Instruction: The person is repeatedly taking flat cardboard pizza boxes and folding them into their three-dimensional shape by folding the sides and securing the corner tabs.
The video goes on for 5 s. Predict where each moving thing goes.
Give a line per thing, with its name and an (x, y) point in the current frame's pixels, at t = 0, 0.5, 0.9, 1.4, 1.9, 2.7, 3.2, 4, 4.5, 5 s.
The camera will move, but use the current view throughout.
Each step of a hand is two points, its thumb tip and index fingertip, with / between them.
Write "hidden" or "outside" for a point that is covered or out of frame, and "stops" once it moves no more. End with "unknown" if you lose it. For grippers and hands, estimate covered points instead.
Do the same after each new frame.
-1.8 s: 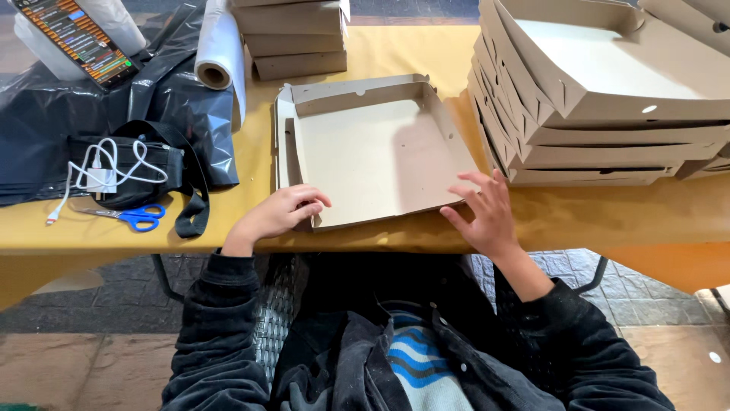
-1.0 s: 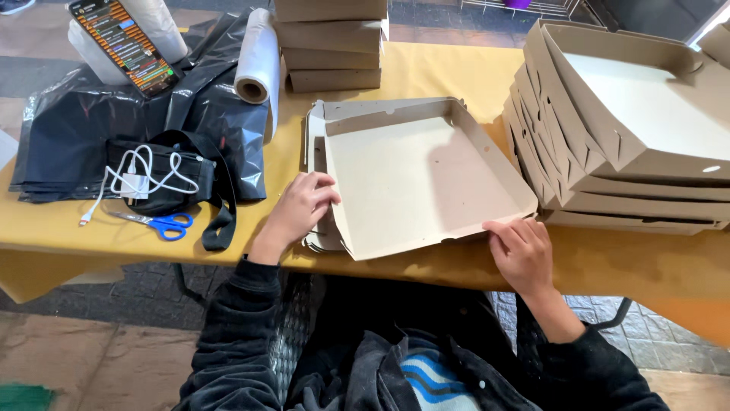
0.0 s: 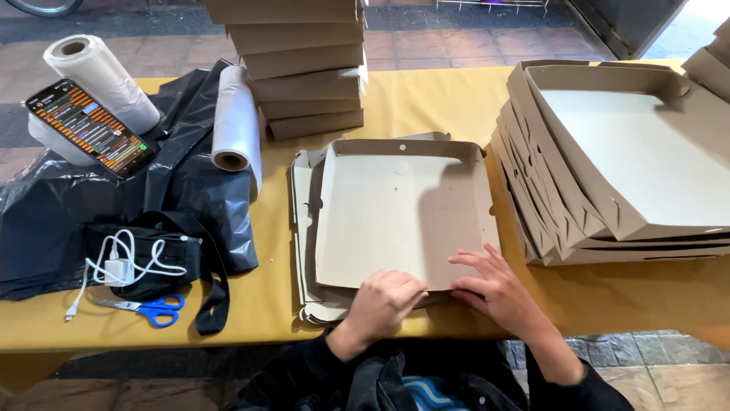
brown cardboard pizza box tray: (404, 215) (396, 210) (396, 209) (395, 213) (391, 224) (398, 234) (398, 234) (398, 234) hidden hidden
brown cardboard pizza box tray: (641, 151) (641, 151) (641, 151) (641, 151) (641, 151) (641, 151) (673, 152) (562, 136) (391, 187) (378, 214)
left hand: (420, 293)/(421, 290) (313, 278)/(334, 272) (311, 280)/(331, 281) (332, 275)/(342, 286) (334, 296)/(330, 279) (382, 297)/(381, 272) (503, 296)/(509, 273) (480, 314)/(493, 302) (485, 318)/(490, 308) (460, 287)/(464, 279)
right hand: (453, 298)/(453, 290) (475, 278)/(472, 272) (482, 272)/(477, 269) (477, 276)/(476, 267) (474, 280)/(468, 261) (503, 290)/(500, 272) (616, 229)/(661, 219) (552, 281)/(581, 283) (480, 294)/(486, 291) (465, 293)/(468, 281)

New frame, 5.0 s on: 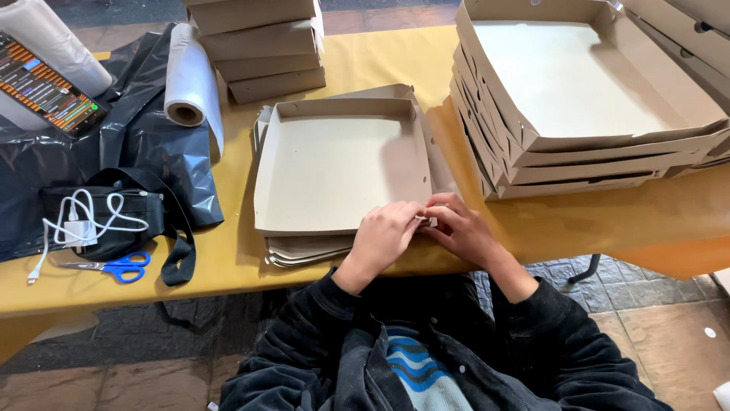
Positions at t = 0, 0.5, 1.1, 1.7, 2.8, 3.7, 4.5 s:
brown cardboard pizza box tray: (342, 167) (343, 167) (352, 167) (361, 166) (371, 169) (362, 162) (373, 156)
left hand: (418, 220)/(422, 213) (416, 225)/(414, 219) (395, 218)/(393, 210) (282, 225)/(295, 227) (377, 254)/(380, 255) (391, 243)/(388, 224) (318, 236)/(310, 222)
right hand: (425, 228)/(426, 216) (421, 232)/(423, 224) (440, 223)/(447, 218) (453, 219)/(448, 206) (418, 238)/(408, 217) (400, 258)/(403, 231) (444, 226)/(439, 218)

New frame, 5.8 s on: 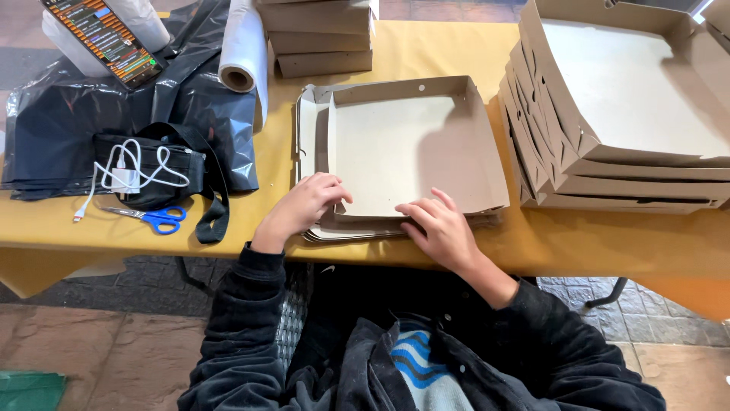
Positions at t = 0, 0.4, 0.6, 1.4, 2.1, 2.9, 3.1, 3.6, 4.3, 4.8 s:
brown cardboard pizza box tray: (413, 148) (412, 150) (403, 157) (405, 157) (403, 161) (399, 159) stops
left hand: (339, 198)/(345, 203) (346, 202)/(344, 199) (348, 216)/(344, 201) (348, 213)/(351, 208) (377, 225)/(374, 221) (327, 217)/(334, 228) (329, 217)/(334, 227) (334, 213)/(333, 219) (340, 216)/(338, 215) (343, 217)/(340, 215)
right hand: (403, 222)/(399, 208) (387, 221)/(385, 217) (397, 226)/(390, 227) (463, 219)/(458, 217) (431, 248)/(424, 235) (469, 222)/(464, 219) (467, 220)/(456, 217) (461, 223)/(445, 221) stops

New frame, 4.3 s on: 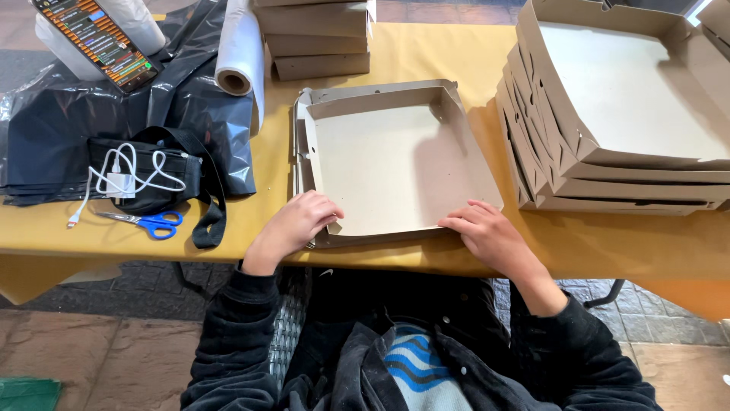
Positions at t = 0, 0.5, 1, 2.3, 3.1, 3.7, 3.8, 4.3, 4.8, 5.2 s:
brown cardboard pizza box tray: (635, 85) (635, 85) (635, 85) (635, 85) (635, 85) (635, 85) (635, 85) (661, 91) (682, 77) (686, 58)
left hand: (340, 220)/(338, 219) (343, 221)/(339, 219) (348, 220)/(344, 217) (337, 242)/(333, 214) (342, 245)/(334, 207) (446, 232)/(452, 219) (468, 226)/(475, 212) (531, 227)/(539, 219) (527, 227)/(534, 216) (520, 226)/(526, 214)
right hand: (461, 227)/(443, 223) (460, 226)/(444, 224) (459, 225)/(444, 222) (415, 239)/(403, 216) (412, 235)/(421, 198) (532, 180)/(537, 167) (569, 160)/(585, 146) (585, 144)/(597, 143) (617, 139)/(620, 141) (621, 136)/(625, 134)

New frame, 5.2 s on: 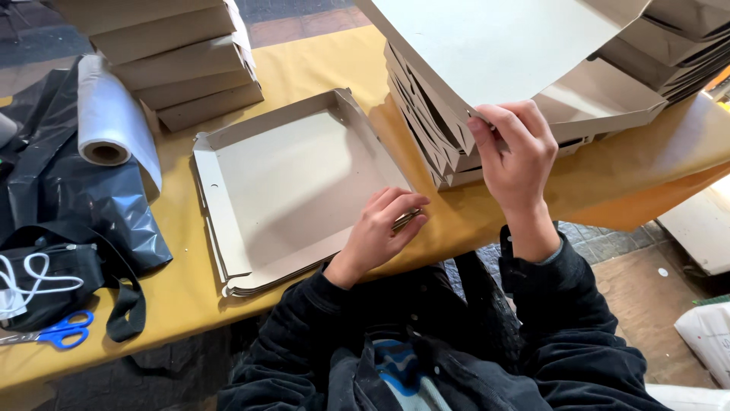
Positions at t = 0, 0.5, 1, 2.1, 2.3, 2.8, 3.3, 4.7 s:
brown cardboard pizza box tray: (502, 29) (465, 22) (454, 15) (257, 140) (265, 168) (284, 178) (286, 177) (298, 195)
left hand: (426, 215)/(427, 201) (407, 223)/(411, 206) (387, 227)/(389, 212) (362, 238)/(365, 226) (350, 218)/(351, 207) (371, 229)/(367, 225) (371, 223)/(365, 222) (269, 293)/(278, 289)
right hand: (473, 111)/(476, 108) (459, 111)/(462, 105) (469, 102)/(469, 98) (367, 199)/(366, 195) (361, 214)/(360, 209) (376, 230)/(373, 221) (381, 236)/(377, 222) (400, 206)/(393, 188)

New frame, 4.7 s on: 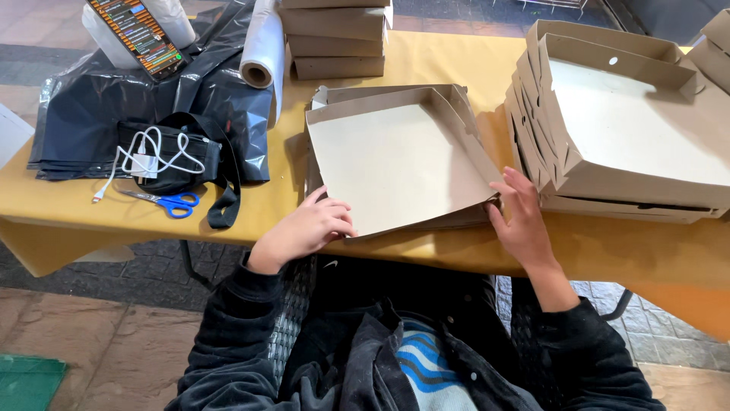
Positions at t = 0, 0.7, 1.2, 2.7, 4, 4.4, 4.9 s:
brown cardboard pizza box tray: (399, 163) (411, 154) (406, 144) (416, 147) (402, 146) stops
left hand: (341, 240)/(349, 239) (426, 245)/(421, 238) (416, 227)/(417, 224) (337, 194)/(339, 189) (341, 188)/(349, 191) (340, 191)/(348, 176) (341, 223)/(339, 201)
right hand: (488, 207)/(489, 187) (465, 215)/(465, 196) (430, 236)/(427, 221) (491, 199)/(492, 208) (477, 207)/(485, 195) (481, 207)/(489, 195) (486, 202)/(495, 200)

